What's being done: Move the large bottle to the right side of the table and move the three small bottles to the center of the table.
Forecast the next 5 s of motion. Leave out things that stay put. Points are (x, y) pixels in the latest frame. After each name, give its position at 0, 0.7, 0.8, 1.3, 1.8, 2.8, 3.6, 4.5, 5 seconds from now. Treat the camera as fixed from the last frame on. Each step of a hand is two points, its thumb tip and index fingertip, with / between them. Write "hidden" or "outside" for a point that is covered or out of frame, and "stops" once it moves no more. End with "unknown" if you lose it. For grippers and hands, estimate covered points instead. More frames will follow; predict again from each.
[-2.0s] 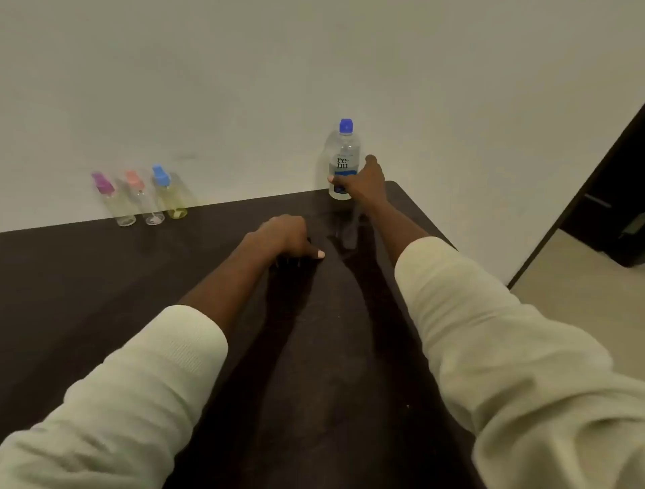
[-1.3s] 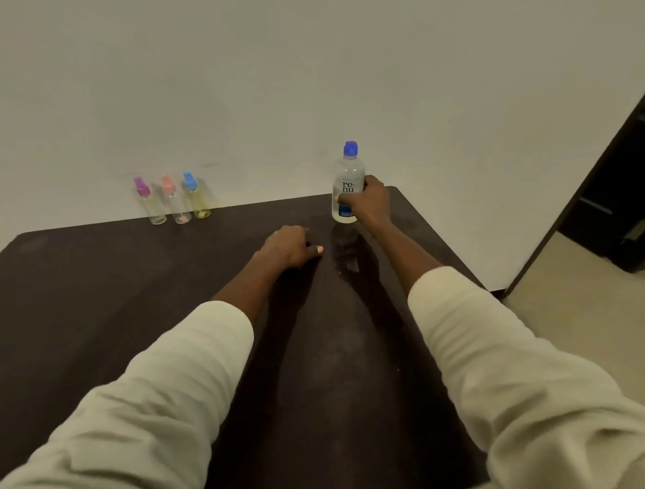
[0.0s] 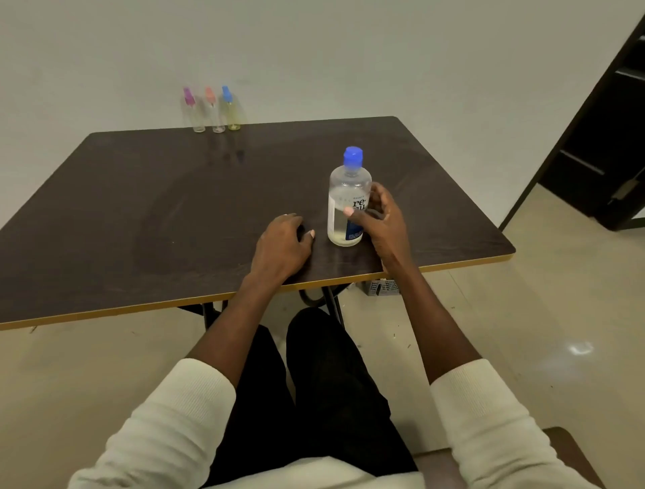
small clear bottle: (216, 117) (216, 117) (216, 117) (216, 117) (215, 115) (229, 229) stops
peach-pink spray nozzle: (211, 96) (211, 96) (211, 96) (211, 96) (211, 96) (222, 199) stops
yellow spray bottle with blue nozzle: (230, 109) (230, 109) (230, 109) (230, 109) (229, 107) (256, 217) stops
left hand: (312, 230)/(304, 222) (199, 168)/(198, 165) (191, 158)/(191, 155) (211, 122)/(199, 114) (219, 116)/(209, 115) (236, 232)/(226, 223) (231, 240)/(214, 220) (195, 139)/(183, 139) (208, 118)/(193, 118)
right hand: (345, 208)/(361, 188) (236, 165)/(238, 160) (231, 157)/(236, 154) (225, 127)/(233, 119) (225, 120)/(231, 120) (254, 238)/(252, 229) (247, 246)/(261, 221) (281, 200)/(276, 187) (264, 193)/(268, 183)

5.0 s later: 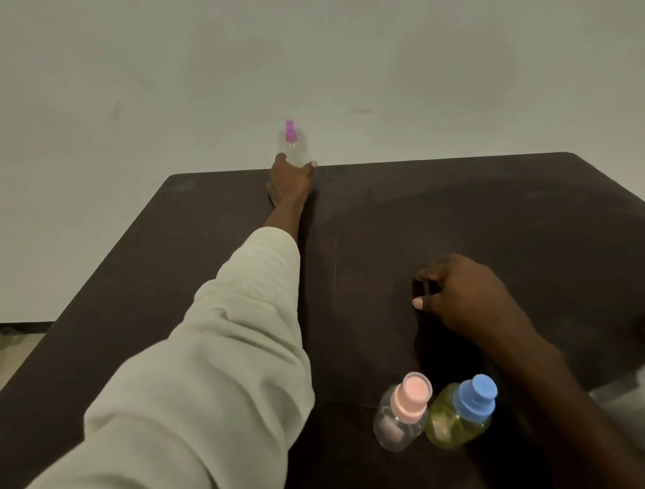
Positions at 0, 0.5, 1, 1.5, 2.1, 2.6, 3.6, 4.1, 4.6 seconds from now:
yellow spray bottle with blue nozzle: (460, 413) (460, 413) (460, 413) (460, 413) (460, 413) outside (464, 361) (425, 342) (429, 350)
clear spray bottle with purple nozzle: (292, 146) (294, 151) (313, 253) (333, 398) (339, 400) (341, 397) (333, 378) (332, 352) (336, 353)
left hand: (312, 160)/(291, 159) (305, 166)/(295, 167) (337, 274)/(324, 276) (356, 428)/(341, 413) (363, 426)/(345, 424) (365, 430)/(341, 409) (353, 415)/(334, 380) (349, 389)/(332, 353) (353, 390)/(321, 335)
right hand: (414, 299)/(414, 275) (419, 306)/(423, 287) (429, 303)/(427, 277) (492, 483)/(468, 395) outside outside (480, 425)/(501, 361) (426, 374)/(422, 323) (426, 384)/(426, 314)

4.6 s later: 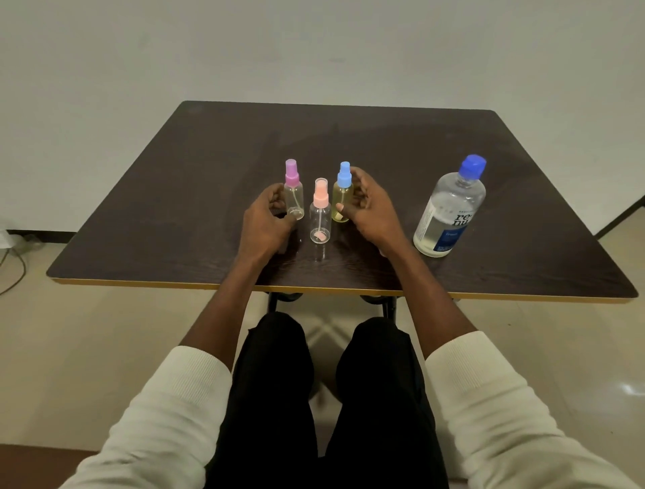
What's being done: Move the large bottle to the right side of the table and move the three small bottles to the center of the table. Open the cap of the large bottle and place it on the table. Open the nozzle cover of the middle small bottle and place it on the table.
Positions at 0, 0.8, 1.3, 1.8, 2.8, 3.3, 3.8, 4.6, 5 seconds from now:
large clear bottle with blue label: (450, 214) (450, 214) (450, 214) (428, 214) (420, 211) stops
blue bottle cap: (473, 166) (473, 166) (473, 166) (453, 164) (441, 161) (465, 183) (449, 220) stops
left hand: (301, 211)/(286, 185) (290, 216)/(284, 212) (465, 246)/(420, 189) (443, 239)/(416, 207) (433, 238)/(410, 200) (432, 238)/(410, 203) (433, 237)/(407, 201) (341, 219)/(329, 215) (323, 203)/(306, 178)
right hand: (338, 207)/(343, 173) (378, 227)/(382, 205) (457, 175)/(491, 169) (427, 167)/(461, 161) (428, 169)/(440, 154) (458, 189)/(473, 182) (444, 224)/(451, 215) (454, 176)/(452, 171) (323, 233)/(332, 209)

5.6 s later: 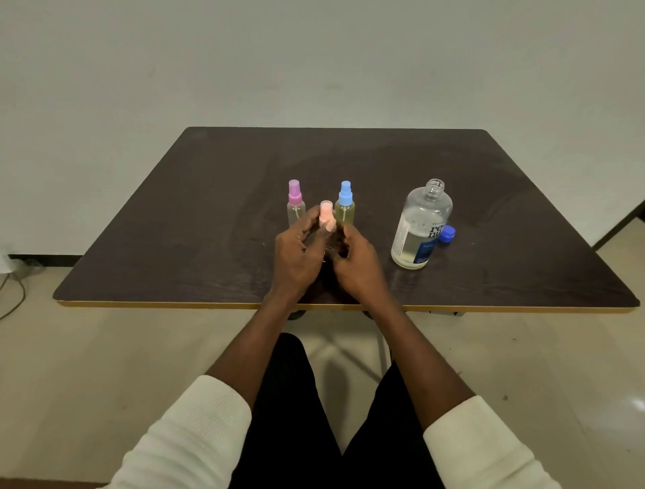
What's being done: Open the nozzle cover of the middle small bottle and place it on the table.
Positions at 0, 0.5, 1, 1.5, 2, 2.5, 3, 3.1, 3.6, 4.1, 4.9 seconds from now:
small clear bottle: (328, 244) (328, 244) (328, 244) (329, 244) (328, 243) (308, 236) stops
peach-pink spray nozzle: (326, 214) (328, 213) (328, 211) (327, 211) (318, 196) (224, 180) (209, 214) stops
left hand: (329, 220)/(325, 203) (331, 222)/(314, 199) (330, 221)/(323, 205) (333, 225)/(320, 210) (324, 210)/(310, 201) (229, 179)/(222, 186) (210, 215)/(205, 218) (211, 214)/(203, 217) (214, 215)/(202, 216) (218, 216)/(201, 216) (217, 209)/(206, 202)
right hand: (326, 247)/(328, 220) (323, 250)/(331, 235) (321, 251)/(330, 235) (322, 251)/(330, 235) (317, 251)/(331, 237) (300, 246)/(313, 232) stops

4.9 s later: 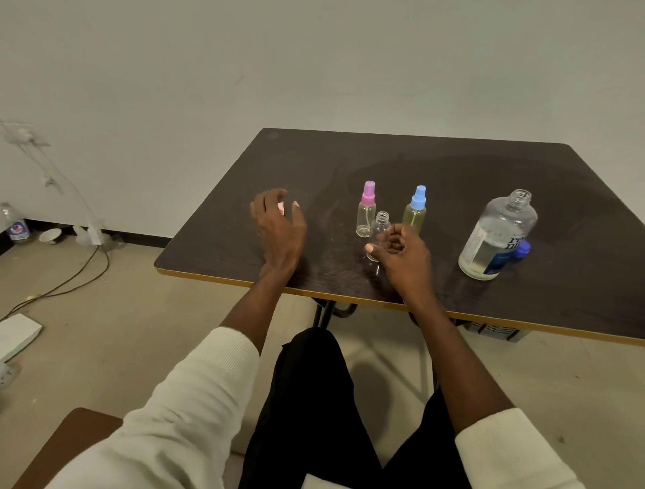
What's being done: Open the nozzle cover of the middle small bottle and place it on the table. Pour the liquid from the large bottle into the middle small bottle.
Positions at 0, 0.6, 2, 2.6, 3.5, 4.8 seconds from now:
large clear bottle with blue label: (497, 237) (497, 237) (488, 241) (482, 244) (487, 243) (496, 233)
small clear bottle: (379, 238) (389, 242) (429, 253) stops
left hand: (296, 203)/(286, 196) (393, 247)/(382, 224) (434, 263)/(427, 239) stops
right hand: (368, 247)/(382, 236) (389, 248)/(396, 242) (466, 238)/(498, 208) (464, 265)/(472, 214) (462, 261)/(466, 210) (464, 255)/(463, 202)

